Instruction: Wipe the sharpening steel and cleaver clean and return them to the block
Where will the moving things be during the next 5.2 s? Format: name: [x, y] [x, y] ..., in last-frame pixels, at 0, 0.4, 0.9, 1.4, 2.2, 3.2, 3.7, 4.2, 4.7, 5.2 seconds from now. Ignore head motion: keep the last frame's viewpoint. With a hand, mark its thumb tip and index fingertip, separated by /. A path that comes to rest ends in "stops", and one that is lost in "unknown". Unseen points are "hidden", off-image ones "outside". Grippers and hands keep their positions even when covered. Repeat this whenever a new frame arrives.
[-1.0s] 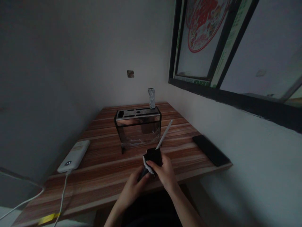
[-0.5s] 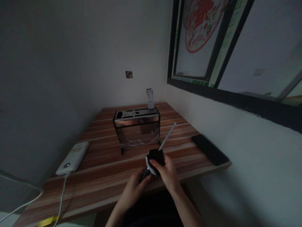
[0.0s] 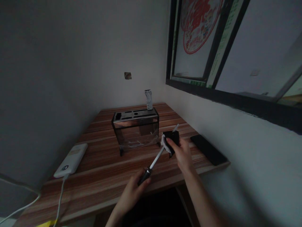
sharpening steel with black handle: [159, 154] [161, 155] [159, 153] [157, 145] [161, 157] [163, 157] [159, 152] [160, 152] [160, 157] [163, 157]
black and white cloth: [170, 141] [180, 131] [177, 130] [154, 156] [162, 157] [183, 134] [157, 158] [155, 163] [170, 147] [184, 134]
left hand: [150, 178]/[150, 171] [150, 179]/[150, 172] [149, 179]/[149, 171] [148, 176]/[148, 169] [152, 178]/[153, 176] [151, 180]/[153, 179] [149, 176]/[151, 172] [150, 177]/[153, 172] [151, 179]/[152, 177] [151, 180]/[153, 177]
right hand: [167, 139]/[165, 138] [178, 126]/[177, 125] [175, 127]/[173, 127] [149, 156]/[150, 151] [158, 156]/[159, 152] [183, 131]/[182, 130] [152, 157]/[153, 153] [150, 163]/[152, 157] [166, 145]/[166, 143] [182, 131]/[182, 130]

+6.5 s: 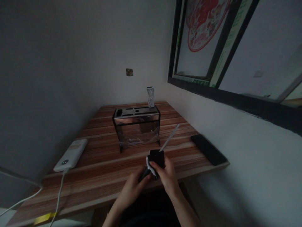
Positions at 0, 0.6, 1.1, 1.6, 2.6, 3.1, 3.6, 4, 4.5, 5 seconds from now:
sharpening steel with black handle: [161, 150] [162, 155] [163, 155] [162, 156] [162, 151] [163, 156] [166, 157] [157, 154] [146, 147] [112, 138]
black and white cloth: [156, 161] [173, 144] [186, 133] [181, 136] [157, 161] [174, 147] [202, 130] [196, 132] [171, 142] [167, 155]
left hand: [150, 175]/[152, 172] [151, 176]/[153, 174] [151, 178]/[152, 175] [150, 177]/[152, 172] [151, 175]/[153, 171] [151, 178]/[152, 176] [150, 179]/[152, 176] [147, 177]/[146, 171] [140, 172]/[137, 166] [107, 164]/[106, 160]
right hand: [151, 161]/[152, 155] [170, 141]/[169, 140] [184, 129]/[183, 128] [180, 133]/[179, 132] [151, 162]/[153, 155] [171, 144]/[171, 143] [201, 125]/[201, 124] [196, 127]/[195, 126] [175, 139]/[172, 139] [168, 144]/[165, 141]

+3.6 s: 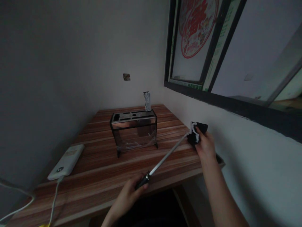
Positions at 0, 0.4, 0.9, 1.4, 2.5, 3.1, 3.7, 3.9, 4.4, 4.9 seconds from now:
sharpening steel with black handle: [163, 160] [155, 157] [144, 151] [109, 142] [107, 79] [122, 75] [127, 83] [127, 82] [129, 86] [133, 101]
black and white cloth: [197, 132] [191, 134] [168, 145] [164, 159] [157, 168] stops
left hand: [148, 183]/[150, 179] [145, 181]/[144, 175] [138, 177]/[135, 170] [104, 169]/[103, 165] [82, 55]/[80, 55] [111, 41]/[111, 48] [119, 50]/[119, 60] [119, 50]/[119, 59] [123, 56]/[123, 65] [129, 81]/[127, 86]
right hand: [196, 128]/[196, 127] [192, 129]/[191, 128] [172, 142]/[169, 141] [166, 147]/[162, 144] [156, 154]/[153, 151] [157, 153]/[154, 150] [157, 154]/[153, 152] stops

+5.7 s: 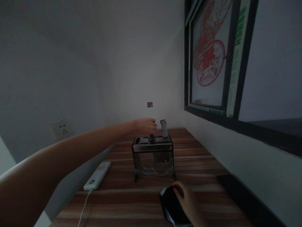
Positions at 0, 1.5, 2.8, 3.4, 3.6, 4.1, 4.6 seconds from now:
black and white cloth: [174, 205] [174, 205] [160, 196] [154, 194] stops
left hand: [152, 132]/[150, 135] [164, 149]/[169, 149] [148, 190]/[152, 177] [142, 195]/[147, 192] [141, 195]/[146, 192] [141, 195]/[147, 193] [142, 196]/[148, 195]
right hand: [175, 188]/[172, 187] [179, 184]/[175, 183] [169, 191]/[171, 188] [165, 185]/[162, 183] [164, 162]/[162, 162] [163, 137]/[164, 138] [163, 133]/[165, 135]

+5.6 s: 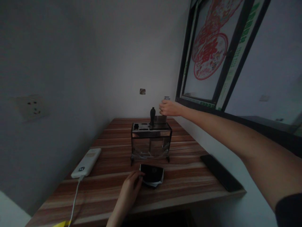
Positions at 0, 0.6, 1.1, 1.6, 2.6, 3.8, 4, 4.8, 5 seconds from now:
black and white cloth: [152, 175] [152, 175] [152, 175] [153, 174] [154, 180] [140, 173] [155, 177] [169, 193] [166, 187]
cleaver with marbled handle: [162, 119] [173, 98] [194, 118] [200, 166] [183, 184] [179, 187] [172, 186] [162, 173] [159, 168]
left hand: [141, 177]/[145, 175] [142, 178]/[146, 177] [142, 177]/[146, 176] [149, 186]/[155, 177] [149, 193]/[157, 182] [139, 178]/[141, 169] [146, 189]/[154, 173] [169, 218]/[179, 202] [168, 209]/[175, 189]
right hand: [162, 111]/[165, 113] [185, 85]/[184, 89] [209, 120]/[211, 120] [198, 187]/[202, 200] [189, 211]/[186, 216] [187, 210]/[184, 214] [178, 206]/[176, 214] [176, 222]/[169, 212] [176, 214]/[176, 217]

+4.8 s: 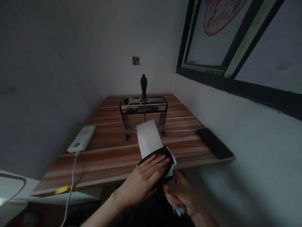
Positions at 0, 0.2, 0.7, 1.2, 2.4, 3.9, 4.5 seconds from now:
black and white cloth: [160, 163] [157, 158] [159, 166] [158, 163] [146, 125] [154, 143] [145, 127]
cleaver with marbled handle: [154, 147] [151, 143] [150, 150] [149, 146] [155, 156] [147, 130] [157, 147]
left hand: [159, 182]/[170, 170] [159, 176]/[166, 160] [157, 184]/[169, 171] [156, 186]/[167, 169] [148, 141]/[153, 126] [154, 160]/[160, 146] [147, 139]/[152, 125]
right hand: [164, 187]/[160, 177] [165, 181]/[166, 181] [161, 185]/[164, 182] [159, 178]/[163, 181] [159, 173]/[160, 177] [161, 167]/[162, 173] [162, 163]/[160, 164]

